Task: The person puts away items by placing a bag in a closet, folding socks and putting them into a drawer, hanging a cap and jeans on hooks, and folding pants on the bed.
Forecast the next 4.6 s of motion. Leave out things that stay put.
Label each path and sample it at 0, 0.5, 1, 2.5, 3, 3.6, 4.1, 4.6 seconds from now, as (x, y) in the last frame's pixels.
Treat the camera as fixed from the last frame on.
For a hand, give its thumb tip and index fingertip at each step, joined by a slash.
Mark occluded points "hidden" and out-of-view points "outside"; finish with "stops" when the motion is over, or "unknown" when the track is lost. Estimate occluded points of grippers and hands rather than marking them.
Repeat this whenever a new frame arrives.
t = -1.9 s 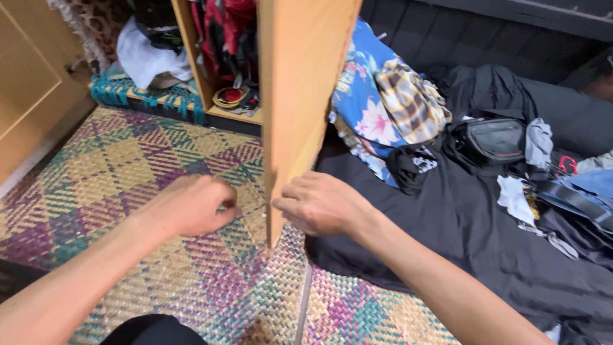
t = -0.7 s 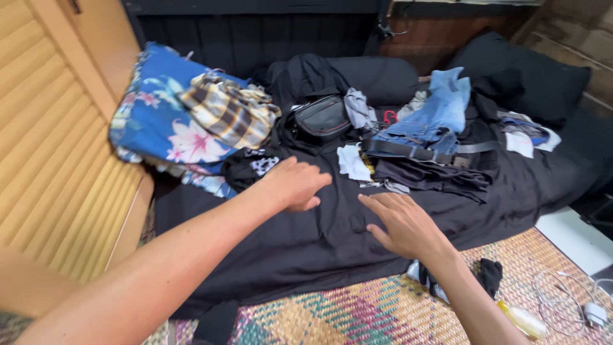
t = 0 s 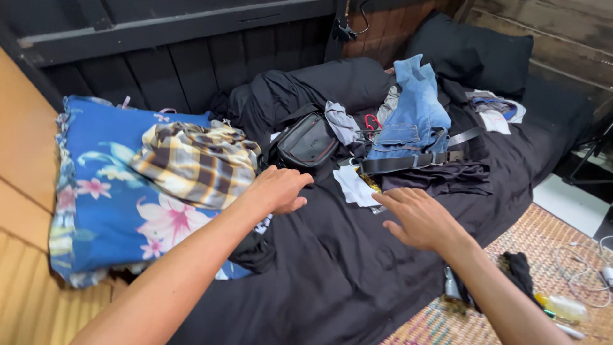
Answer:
black leather shoulder bag: (306, 141) (306, 141) (306, 141) (315, 153) (298, 199) (332, 231) (332, 230) (334, 222)
left hand: (303, 203)/(307, 182) (288, 166)/(287, 147) (293, 155)/(282, 150) (302, 155)/(291, 154) (282, 203)/(273, 196) (293, 237)/(292, 231) (304, 247)/(296, 227) (319, 222)/(310, 211)
right hand: (386, 225)/(375, 193) (349, 174)/(345, 149) (333, 181)/(327, 159) (325, 184)/(325, 159) (317, 209)/(305, 185) (346, 267)/(338, 249) (353, 262)/(339, 241) (364, 223)/(344, 189)

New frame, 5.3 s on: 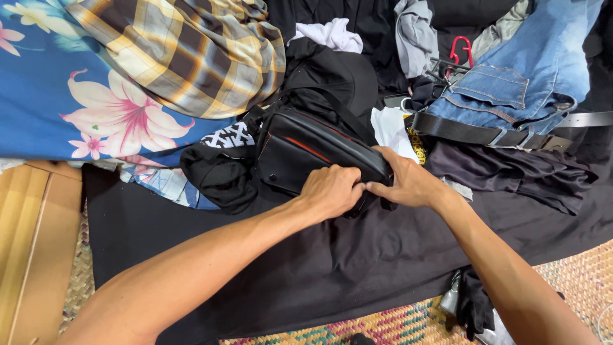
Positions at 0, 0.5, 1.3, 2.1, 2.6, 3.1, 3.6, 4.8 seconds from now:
black leather shoulder bag: (321, 155) (313, 151) (317, 163) (315, 168) (316, 165) (313, 169) (317, 174) (315, 163)
left hand: (362, 185)/(351, 187) (350, 177)/(338, 179) (273, 141)/(261, 144) (286, 179)/(284, 173) (281, 194)/(278, 191) (287, 192)/(273, 182) (285, 192)/(278, 176) (352, 206)/(351, 189)
right hand: (373, 189)/(375, 153) (362, 184)/(366, 141) (363, 180)/(369, 136) (346, 171)/(350, 167) (323, 207)/(314, 177) (289, 215)/(289, 191) (294, 214)/(289, 197) (364, 213)/(369, 191)

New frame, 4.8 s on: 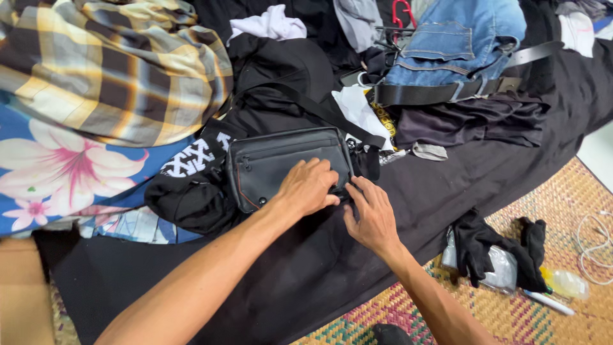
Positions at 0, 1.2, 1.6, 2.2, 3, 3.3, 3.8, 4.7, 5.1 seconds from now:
left hand: (335, 202)/(330, 186) (333, 196)/(328, 176) (338, 173)/(336, 178) (322, 200)/(327, 189) (322, 166)/(323, 165) (332, 185)/(333, 182) (329, 193)/(322, 191) (325, 203)/(320, 194) (327, 194)/(322, 187)
right hand: (348, 207)/(348, 184) (344, 215)/(348, 204) (343, 213)/(346, 205) (344, 211)/(348, 199) (349, 180)/(356, 160) (364, 177)/(364, 179) (333, 193)/(351, 201) (333, 204)/(331, 185) (337, 203)/(337, 184)

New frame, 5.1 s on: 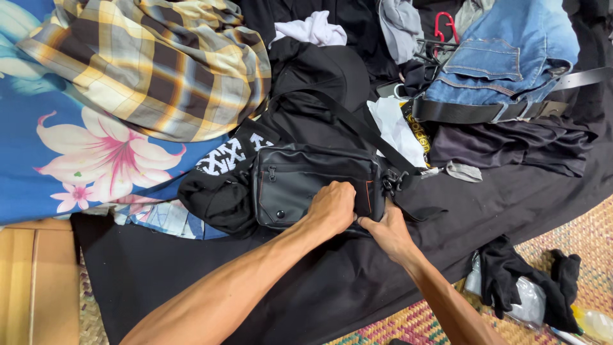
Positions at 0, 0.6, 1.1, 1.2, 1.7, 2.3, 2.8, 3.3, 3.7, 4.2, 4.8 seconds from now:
black leather shoulder bag: (316, 188) (319, 193) (318, 190) (318, 189) (316, 192) (316, 195) (316, 192) (322, 198) (322, 206) (337, 198) (341, 206)
left hand: (352, 211)/(348, 203) (347, 211)/(342, 208) (354, 207)/(353, 206) (354, 207)/(353, 207) (355, 213)/(352, 212) (349, 216)/(352, 207) (352, 216)/(349, 214) (295, 141)/(291, 137) (300, 175)/(286, 163) (317, 216)/(298, 204) (408, 179)/(407, 173)
right hand: (361, 221)/(363, 201) (369, 220)/(364, 207) (370, 211)/(363, 209) (371, 210)/(363, 209) (367, 211)/(363, 210) (361, 221)/(360, 220) (362, 214)/(357, 214) (371, 181)/(387, 168) (375, 189)/(373, 157) (381, 192)/(381, 169) (406, 206)/(422, 192)

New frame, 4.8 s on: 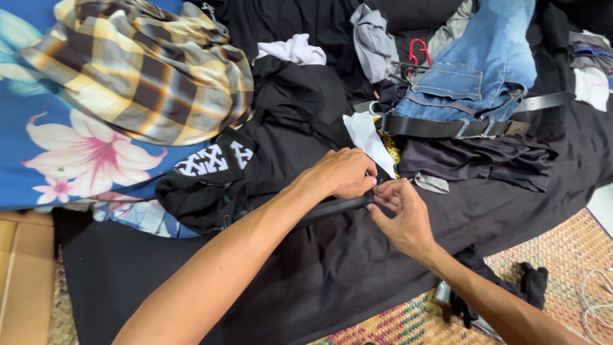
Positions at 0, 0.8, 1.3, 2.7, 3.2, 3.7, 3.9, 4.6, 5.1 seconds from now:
black leather shoulder bag: (311, 206) (317, 209) (320, 207) (281, 220) (287, 224) (311, 229) (312, 230) (284, 217) (289, 220)
left hand: (372, 182)/(372, 176) (367, 191)/(370, 186) (364, 197)/(361, 195) (261, 215)/(262, 218) (250, 246)/(257, 228) (266, 215)/(247, 194) (261, 200)/(256, 197) (261, 189)/(249, 173) (257, 198)/(248, 182)
right hand: (370, 206)/(385, 193) (362, 213)/(367, 184) (363, 210)/(364, 186) (306, 220)/(314, 194) (315, 231)/(310, 200) (335, 254)/(313, 224) (335, 255)/(312, 222) (292, 217)/(294, 185) (280, 184)/(273, 164)

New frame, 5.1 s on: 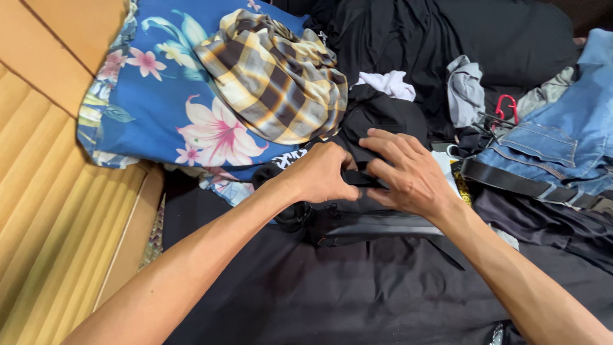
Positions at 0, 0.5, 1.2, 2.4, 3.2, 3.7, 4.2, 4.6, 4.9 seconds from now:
black leather shoulder bag: (374, 222) (373, 211) (379, 212) (368, 215) (387, 223) (385, 231) (372, 221) (379, 223) (374, 220)
left hand: (353, 195)/(345, 180) (385, 180)/(371, 164) (394, 163)/(377, 168) (432, 173)/(400, 198) (359, 94)/(320, 114) (396, 124)/(360, 144) (352, 187)/(345, 172) (363, 201)/(357, 172) (362, 180)/(360, 172)
right hand: (372, 189)/(375, 169) (413, 174)/(429, 165) (417, 191)/(420, 168) (414, 195)/(420, 175) (437, 220)/(440, 208) (405, 172)/(413, 155) (456, 122)/(454, 117) (461, 110)/(459, 103) (459, 105)/(458, 99)

